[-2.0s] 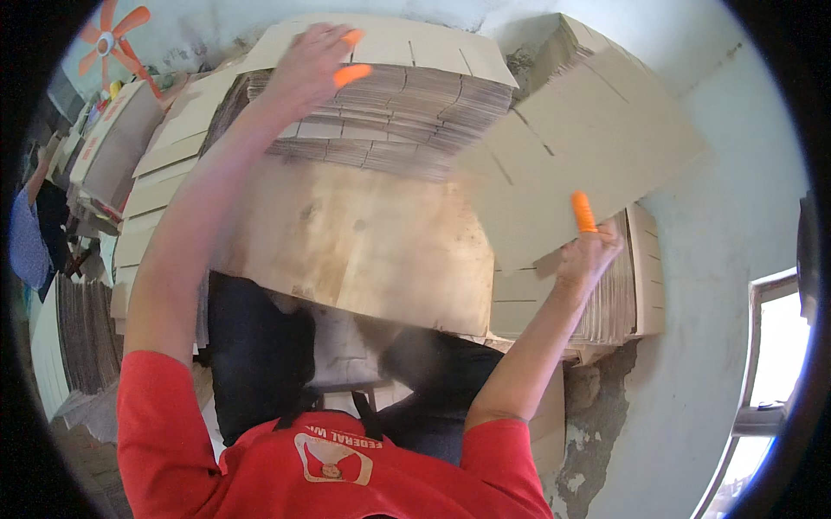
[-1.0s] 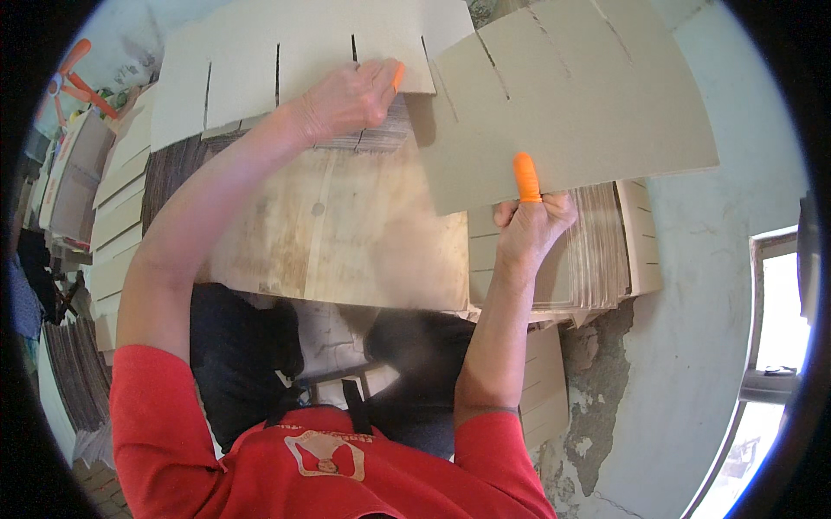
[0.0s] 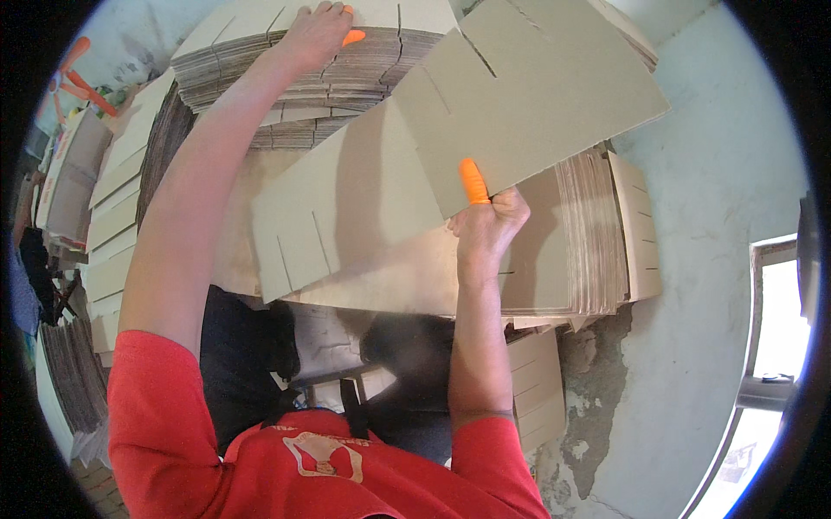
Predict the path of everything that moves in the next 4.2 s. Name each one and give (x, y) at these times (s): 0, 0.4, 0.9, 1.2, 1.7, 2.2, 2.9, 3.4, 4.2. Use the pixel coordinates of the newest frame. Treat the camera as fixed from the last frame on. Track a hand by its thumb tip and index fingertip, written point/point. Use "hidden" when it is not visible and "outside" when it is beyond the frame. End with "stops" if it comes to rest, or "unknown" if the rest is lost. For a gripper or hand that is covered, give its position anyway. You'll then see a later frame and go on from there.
short slotted cardboard sheet: (526, 97) (523, 102) (530, 97) (526, 104) (516, 111) (497, 111) (502, 112) (497, 119) (474, 122)
long slotted cardboard strip: (351, 201) (346, 207) (349, 218) (352, 227) hidden hidden hidden hidden hidden
long slotted cardboard strip: (312, 18) (305, 33) (301, 78) (297, 102) (314, 185) (336, 198) (343, 204) (340, 237) hidden
long slotted cardboard strip: hidden hidden hidden hidden (321, 26) (295, 23) (295, 63) (309, 127) (348, 190)
long slotted cardboard strip: hidden hidden hidden hidden hidden hidden hidden (297, 28) (283, 39)
left hand: (334, 27)/(346, 7) (360, 36)/(370, 20) (373, 103)/(387, 80) (375, 124)/(377, 113) (395, 225)/(401, 197) (328, 32)/(339, 12) (368, 84)/(386, 62) (384, 165)/(402, 142) (361, 32)/(355, 31)
right hand: (461, 176)/(470, 193) (458, 173)/(472, 206) (474, 188)/(468, 179) (482, 171)/(493, 192) (481, 196)/(477, 194) (476, 194)/(461, 187) (465, 203)/(466, 204) (485, 169)/(490, 170) (462, 172)/(468, 183)

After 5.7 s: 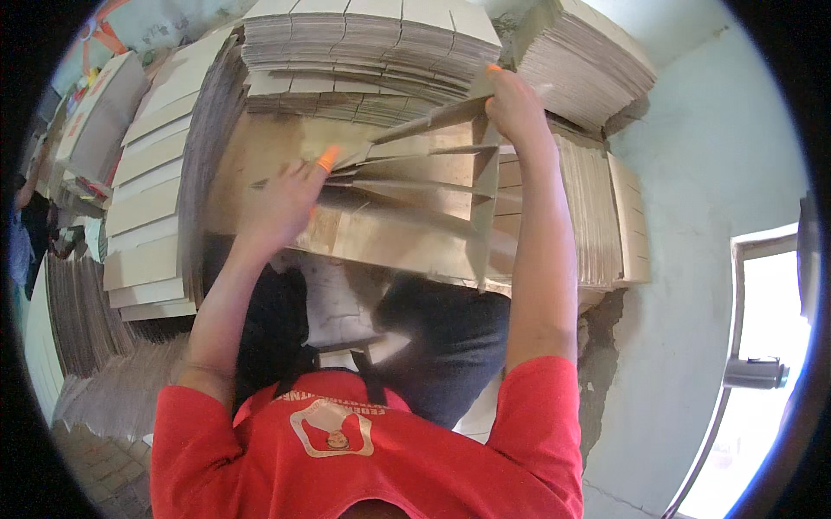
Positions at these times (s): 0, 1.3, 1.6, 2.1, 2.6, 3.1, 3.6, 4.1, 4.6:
short slotted cardboard sheet: (483, 182) (465, 184) (483, 195) (472, 198) stops
long slotted cardboard strip: (383, 214) (376, 218) (375, 218) (380, 220) (380, 220) (365, 242) (365, 242) (358, 240) (358, 240)
long slotted cardboard strip: (403, 175) (391, 185) (400, 186) (344, 199) stops
long slotted cardboard strip: (409, 149) (369, 151) (374, 149) (359, 145) (359, 145) (359, 145) (359, 145) (359, 145) (352, 148)
long slotted cardboard strip: (422, 123) (365, 124) (369, 121) (352, 114) stops
short slotted cardboard sheet: hidden (529, 194) (529, 194) (536, 197) (628, 154) (507, 172) (476, 170) (477, 168) (470, 172)
left hand: (304, 203)/(327, 156) (208, 121)/(215, 109) (220, 107)/(227, 94) (206, 115)/(204, 101) (353, 206)/(353, 171) (376, 230)/(373, 220) (377, 226)/(376, 214) (379, 222)/(376, 209) (357, 138)/(360, 126)
right hand: (499, 93)/(494, 80) (502, 253)/(493, 216) (533, 234)/(548, 212) (572, 232)/(587, 232) (647, 213)/(664, 198) (572, 199)/(595, 146) (536, 197)/(551, 149) stops

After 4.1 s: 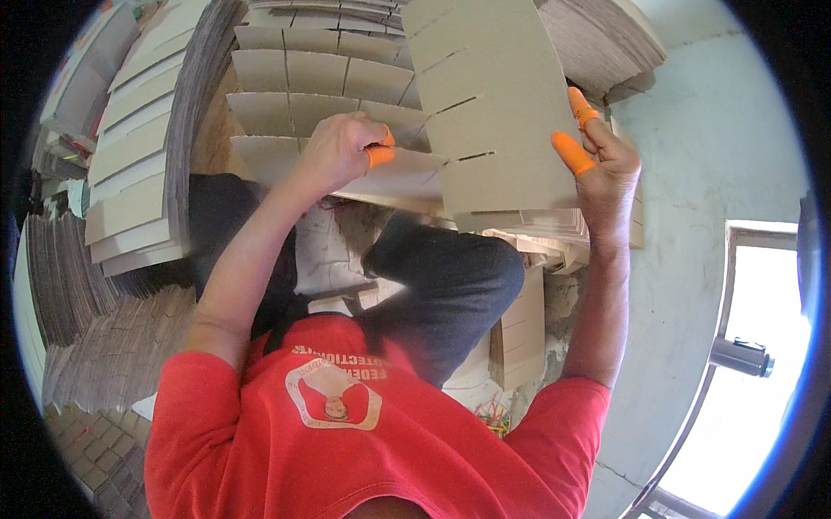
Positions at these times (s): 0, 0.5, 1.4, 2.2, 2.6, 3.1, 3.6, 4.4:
long slotted cardboard strip: (351, 109) (351, 109) (351, 109) (351, 109) (351, 109) (374, 119) (355, 126) (355, 126)
short slotted cardboard sheet: (493, 106) (486, 110) (460, 123) (454, 122) (453, 123) (437, 117) (434, 113) (423, 131)
left hand: (385, 156)/(382, 142) (364, 72)/(367, 60) (361, 78)/(361, 69) (361, 73)/(363, 66) (402, 90)/(406, 63) (381, 110)/(380, 103) (339, 46)/(348, 35) (435, 58)/(467, 32)
right hand: (555, 141)/(573, 96) (551, 139)/(571, 94) (498, 136)/(498, 98) (497, 146)/(495, 96) (487, 167)/(490, 104) (461, 186)/(482, 126) (466, 199)/(480, 135) (544, 195)/(566, 181)

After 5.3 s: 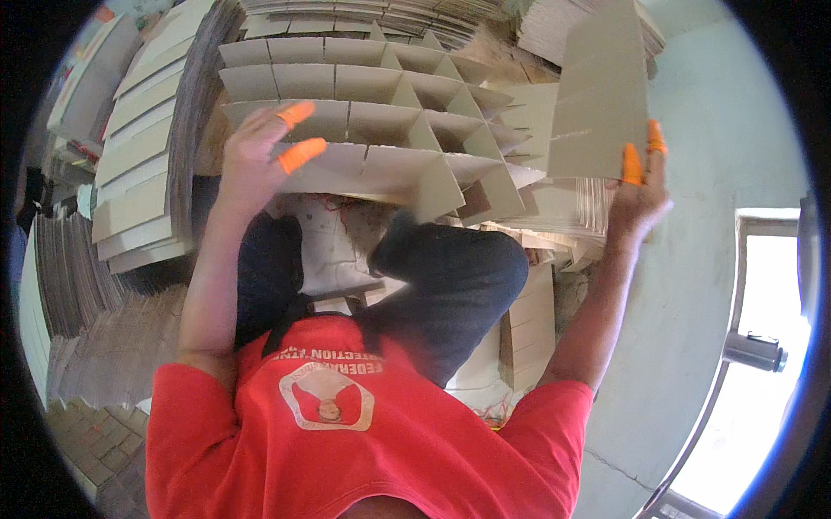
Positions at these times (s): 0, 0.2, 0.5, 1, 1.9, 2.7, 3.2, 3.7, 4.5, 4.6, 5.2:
long slotted cardboard strip: (370, 173) (365, 174) (357, 172) (349, 175) (346, 169) (398, 171) (398, 171) (342, 166) (305, 170) stops
short slotted cardboard sheet: (600, 93) (527, 69) (409, 75) (381, 81) (347, 101) (341, 194) stops
short slotted cardboard sheet: (532, 123) (532, 123) (532, 123) (532, 123) (532, 123) (532, 123) (558, 136) (427, 50) (321, 72) (320, 72) (303, 84)
left hand: (313, 140)/(309, 106) (326, 159)/(328, 135) (333, 159)/(330, 146) (333, 153)/(330, 142) (334, 149)/(330, 143) (337, 156)/(347, 108) (298, 148)/(291, 106) (283, 149)/(281, 132) (287, 145)/(283, 136) stops
right hand: (628, 154)/(653, 125) (621, 136)/(646, 95) (525, 126)/(546, 81) (487, 128)/(511, 73) (400, 151)/(384, 97) (563, 194)/(582, 177) (593, 181)/(604, 177) (551, 90)/(590, 29) (400, 59)/outside (400, 59)/outside (364, 75)/(361, 14)

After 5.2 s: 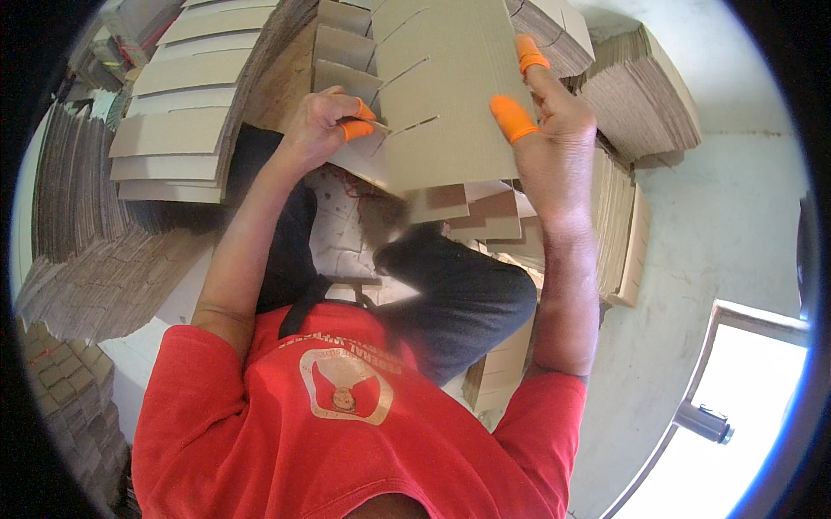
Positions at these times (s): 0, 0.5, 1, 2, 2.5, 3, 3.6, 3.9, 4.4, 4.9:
short slotted cardboard sheet: (526, 237) (526, 237) (526, 237) (537, 182) hidden hidden hidden hidden hidden hidden
long slotted cardboard strip: (366, 158) (362, 155) (361, 154) (423, 169) hidden hidden hidden hidden hidden hidden
long slotted cardboard strip: (357, 84) (357, 84) (357, 84) (452, 131) hidden hidden hidden hidden hidden hidden
long slotted cardboard strip: (353, 49) (353, 49) (353, 49) (467, 94) hidden hidden hidden hidden hidden hidden
long slotted cardboard strip: (351, 18) (351, 18) (351, 18) (468, 58) hidden hidden hidden hidden hidden hidden
short slotted cardboard sheet: (493, 218) (493, 218) (493, 218) (503, 160) hidden hidden hidden hidden hidden hidden
short slotted cardboard sheet: (438, 204) (438, 204) (438, 204) (460, 148) hidden hidden hidden hidden hidden hidden
short slotted cardboard sheet: (444, 88) (418, 90) (399, 95) (388, 112) hidden hidden hidden hidden hidden hidden
short slotted cardboard sheet: hidden (581, 201) (581, 201) (581, 201) (581, 201) (581, 201) (632, 183) (711, 199) (673, 131) (655, 128)
left hand: (366, 127)/(367, 116) (369, 130)/(368, 117) (370, 127)/(369, 113) (383, 128)/(443, 87) (476, 46)/(494, 37) outside (279, 2)/outside outside (507, 1)/outside (534, 0)/outside
right hand: (497, 106)/(517, 52) (455, 114)/(466, 58) (421, 105)/(423, 58) (507, 140)/(525, 128) (569, 193)/(588, 170) (578, 238)/(606, 230) (610, 243)/(621, 245) (635, 232)/(636, 237) (610, 179)/(618, 180) (597, 166)/(599, 165)

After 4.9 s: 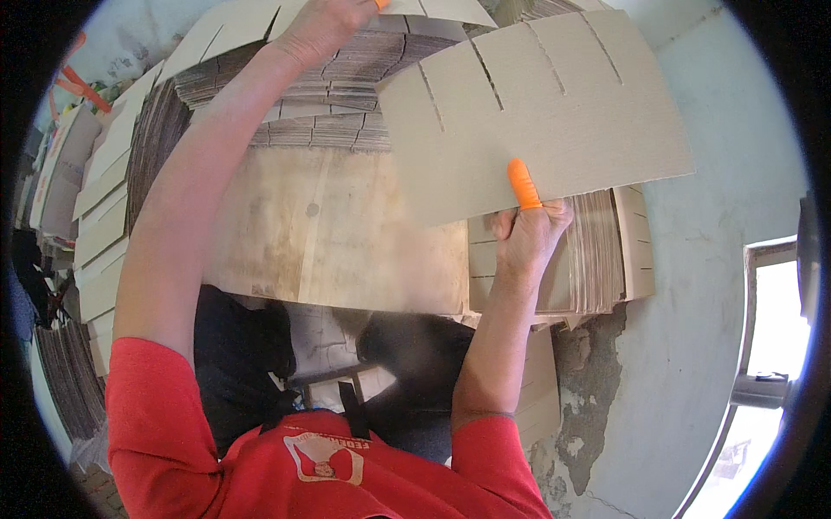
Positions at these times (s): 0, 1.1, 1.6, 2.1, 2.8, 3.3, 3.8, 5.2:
short slotted cardboard sheet: (535, 114) (552, 109) (531, 106) (535, 112) (540, 111) (535, 125) (504, 115) (500, 135)
long slotted cardboard strip: (318, 19) (309, 178) (345, 197) (349, 202) (352, 217) hidden hidden hidden
long slotted cardboard strip: hidden (319, 23) (300, 26) (287, 48) (299, 82) (311, 161) (340, 197) hidden
long slotted cardboard strip: hidden hidden hidden hidden hidden (309, 27) (277, 25) (320, 183)
left hand: (356, 18)/outside (398, 230)/(413, 193) (336, 34)/(350, 18) (357, 44)/(384, 22) (375, 114)/(391, 93) (388, 202)/(399, 177) (344, 25)/(352, 3) (397, 225)/(418, 199)
right hand: (520, 184)/(517, 186) (476, 169)/(480, 164) (461, 185)/(464, 165) (460, 183)/(469, 167) (478, 173)/(484, 169) (506, 200)/(498, 184) (487, 191)/(481, 175) (483, 195)/(492, 177)

